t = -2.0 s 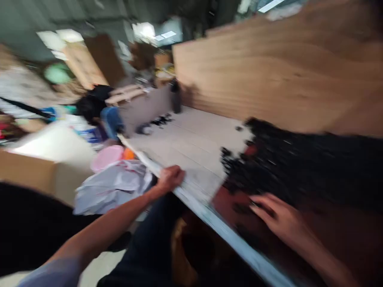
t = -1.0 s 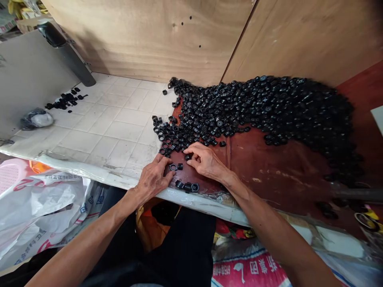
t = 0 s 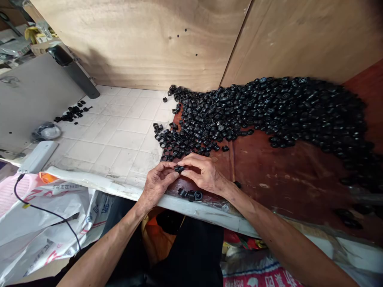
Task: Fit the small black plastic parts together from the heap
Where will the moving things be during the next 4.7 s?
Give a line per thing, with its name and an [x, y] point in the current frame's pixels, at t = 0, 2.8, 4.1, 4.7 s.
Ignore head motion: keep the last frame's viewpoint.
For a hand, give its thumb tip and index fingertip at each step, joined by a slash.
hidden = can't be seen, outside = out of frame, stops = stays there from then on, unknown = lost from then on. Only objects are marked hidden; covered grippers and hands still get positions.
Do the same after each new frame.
small black plastic cap: hidden hidden [205, 156] [190, 165]
left hand: [179, 174]/[176, 168] [178, 176]/[177, 170] [167, 166]/[163, 155] [168, 167]/[167, 160]
right hand: [183, 170]/[178, 167] [181, 174]/[181, 174] [206, 159]/[201, 155] [193, 167]/[190, 168]

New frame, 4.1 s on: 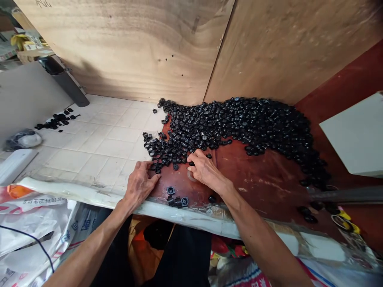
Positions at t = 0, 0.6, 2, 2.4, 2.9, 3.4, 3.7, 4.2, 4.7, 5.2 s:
small black plastic ring: [153, 167] [156, 171] [163, 172] [162, 172] [162, 173] [162, 173] [162, 173] [163, 174] [167, 179] [165, 179]
small black plastic cap: [191, 163] [177, 173] [167, 170] [166, 172] [166, 172] [165, 172] [166, 173] [166, 173] [169, 179] [167, 179]
left hand: [156, 174]/[152, 164] [157, 175]/[156, 169] [164, 178]/[163, 170] [164, 178]/[164, 170] [164, 178]/[163, 171] [163, 177]/[163, 170] [163, 177]/[164, 171] [165, 178]/[165, 172] [164, 184]/[168, 177] [161, 183]/[166, 178]
right hand: [192, 167]/[188, 163] [181, 174]/[177, 175] [167, 173]/[167, 169] [168, 173]/[169, 176] [169, 171]/[174, 182] [167, 175]/[173, 181] [168, 175]/[171, 178] [168, 174]/[169, 178] [169, 171]/[171, 180] [168, 181]/[168, 182]

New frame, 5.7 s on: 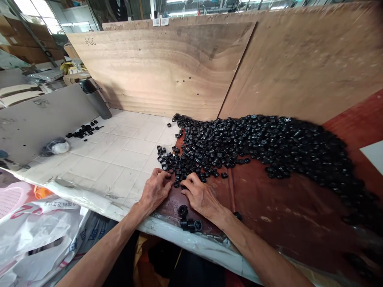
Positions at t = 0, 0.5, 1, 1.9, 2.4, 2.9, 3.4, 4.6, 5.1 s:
small black plastic ring: [167, 180] [174, 186] [178, 189] [179, 188] [179, 188] [179, 188] [180, 192] hidden hidden
left hand: [167, 181]/[170, 177] [173, 192]/[176, 181] [178, 195]/[178, 186] [179, 193]/[180, 184] [179, 192]/[180, 186] [179, 191]/[180, 185] [179, 197]/[183, 191] [194, 211]/[183, 198] [154, 193]/[154, 195]

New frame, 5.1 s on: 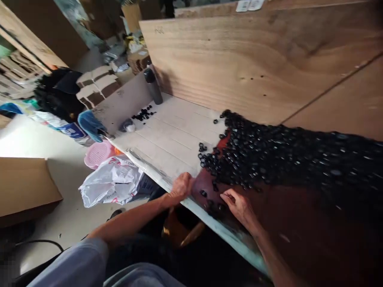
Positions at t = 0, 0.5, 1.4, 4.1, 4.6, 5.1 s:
left hand: [194, 180]/[193, 181] [181, 192]/[187, 189] [176, 190]/[181, 192] unknown
right hand: [223, 193]/[226, 198] [277, 270]/[278, 274] [268, 269]/[274, 277] unknown

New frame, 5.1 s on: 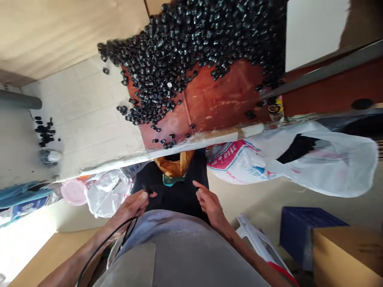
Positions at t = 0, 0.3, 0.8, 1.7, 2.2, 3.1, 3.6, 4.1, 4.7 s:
left hand: [147, 192]/[156, 196] [148, 212]/[156, 202] [154, 210]/[157, 200] [159, 216]/[163, 204] [162, 222]/[169, 210] [163, 217]/[167, 206] [166, 218]/[169, 208] [166, 217]/[169, 206] [167, 218]/[172, 206]
right hand: [196, 189]/[191, 182] [182, 195]/[179, 185] [169, 211]/[161, 200] [177, 213]/[169, 204] [175, 216]/[167, 208] [179, 214]/[171, 206] [180, 215]/[174, 209] [182, 212]/[175, 207] [178, 214]/[172, 209]

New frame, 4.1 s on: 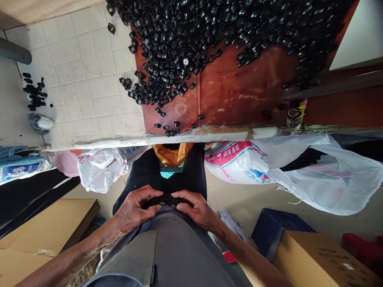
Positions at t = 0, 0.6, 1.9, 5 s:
left hand: [160, 206]/[165, 195] [161, 207]/[168, 196] [114, 235]/[120, 231] [113, 218]/[125, 213]
right hand: [177, 204]/[171, 197] [173, 205]/[167, 199] [191, 221]/[191, 222] [176, 195]/[182, 203]

